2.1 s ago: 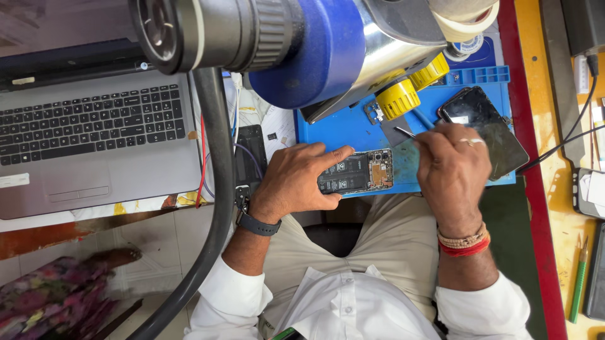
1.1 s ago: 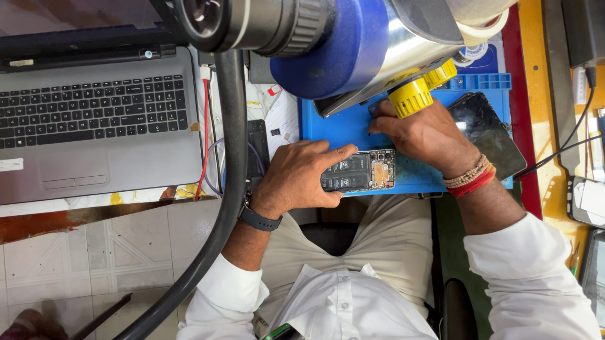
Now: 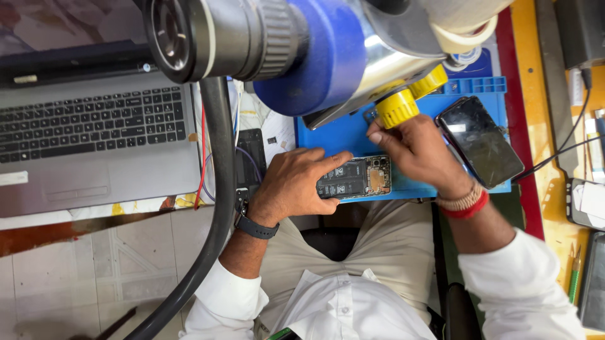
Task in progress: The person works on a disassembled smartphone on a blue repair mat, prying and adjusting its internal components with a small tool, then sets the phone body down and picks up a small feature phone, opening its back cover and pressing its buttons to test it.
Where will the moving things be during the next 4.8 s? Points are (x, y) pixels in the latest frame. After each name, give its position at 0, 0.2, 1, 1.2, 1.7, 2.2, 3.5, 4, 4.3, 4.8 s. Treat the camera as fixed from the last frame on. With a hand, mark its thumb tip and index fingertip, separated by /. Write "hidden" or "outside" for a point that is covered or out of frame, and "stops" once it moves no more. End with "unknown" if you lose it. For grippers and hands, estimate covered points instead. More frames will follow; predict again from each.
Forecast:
disassembled smartphone with exposed battery: (351, 178) (350, 191) (348, 192) (349, 191) (352, 192) (351, 193) (347, 194) stops
left hand: (333, 199)/(349, 154) (330, 214)/(349, 168) (333, 217)/(352, 168) (335, 218)/(352, 168) (332, 217)/(351, 167) (333, 217)/(351, 169) (331, 217)/(345, 168) stops
right hand: (374, 137)/(374, 134) (383, 161)/(378, 162) (395, 197)/(383, 204) (396, 199)/(385, 202) (397, 187)/(402, 185) (407, 172)/(416, 171) (359, 177)/(357, 169) (362, 177)/(360, 169) (360, 177)/(357, 167) (365, 173)/(364, 163)

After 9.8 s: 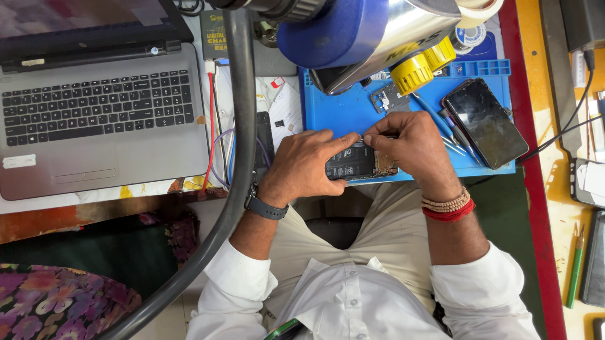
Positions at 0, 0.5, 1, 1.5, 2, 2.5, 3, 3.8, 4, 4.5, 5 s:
right hand: (370, 140)/(371, 137) (370, 138)/(372, 137) (369, 141)/(371, 138) (368, 139)/(373, 139) (382, 145)/(371, 137) (368, 142)/(371, 137) (371, 141)/(375, 135) (417, 140)/(416, 136) (416, 147)/(416, 143) (424, 149)/(424, 145) (376, 141)/(375, 135)

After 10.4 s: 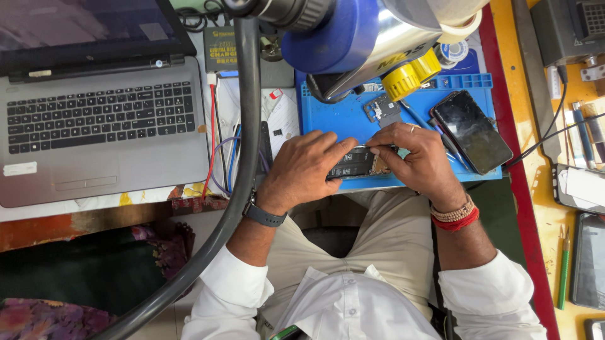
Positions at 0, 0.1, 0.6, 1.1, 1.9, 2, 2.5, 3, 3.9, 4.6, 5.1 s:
disassembled smartphone with exposed battery: (354, 163) (355, 159) (356, 158) (356, 158) (355, 160) (357, 161) (360, 155) (362, 155) stops
left hand: (336, 179)/(353, 139) (336, 175)/(354, 136) (337, 175)/(358, 137) (337, 174)/(359, 141) (343, 173)/(358, 147) (349, 167)/(360, 151) (353, 160)/(363, 152) (353, 161)/(364, 153) (350, 162)/(361, 154) (357, 163)/(359, 147) (363, 156)/(360, 148)
right hand: (374, 150)/(372, 143) (375, 147)/(374, 141) (376, 149)/(374, 141) (382, 153)/(374, 147) (384, 158)/(371, 150) (385, 159)/(372, 152) (385, 157)/(375, 150) (381, 154)/(378, 151) (381, 156)/(376, 153) (378, 154)/(376, 151) (372, 157)/(375, 147)

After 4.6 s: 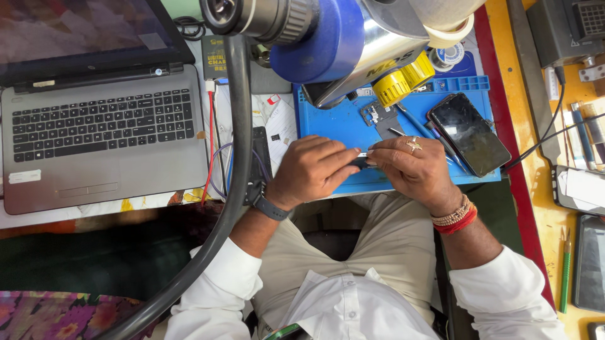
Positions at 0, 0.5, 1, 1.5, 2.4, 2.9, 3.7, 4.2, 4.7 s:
right hand: (375, 159)/(373, 157) (369, 162)/(372, 152) (368, 159)/(369, 154) (368, 155)/(369, 150) (373, 153)/(374, 150) (373, 154)/(374, 152) (396, 149)/(401, 142) (401, 138)/(400, 131) (383, 153)/(383, 149)

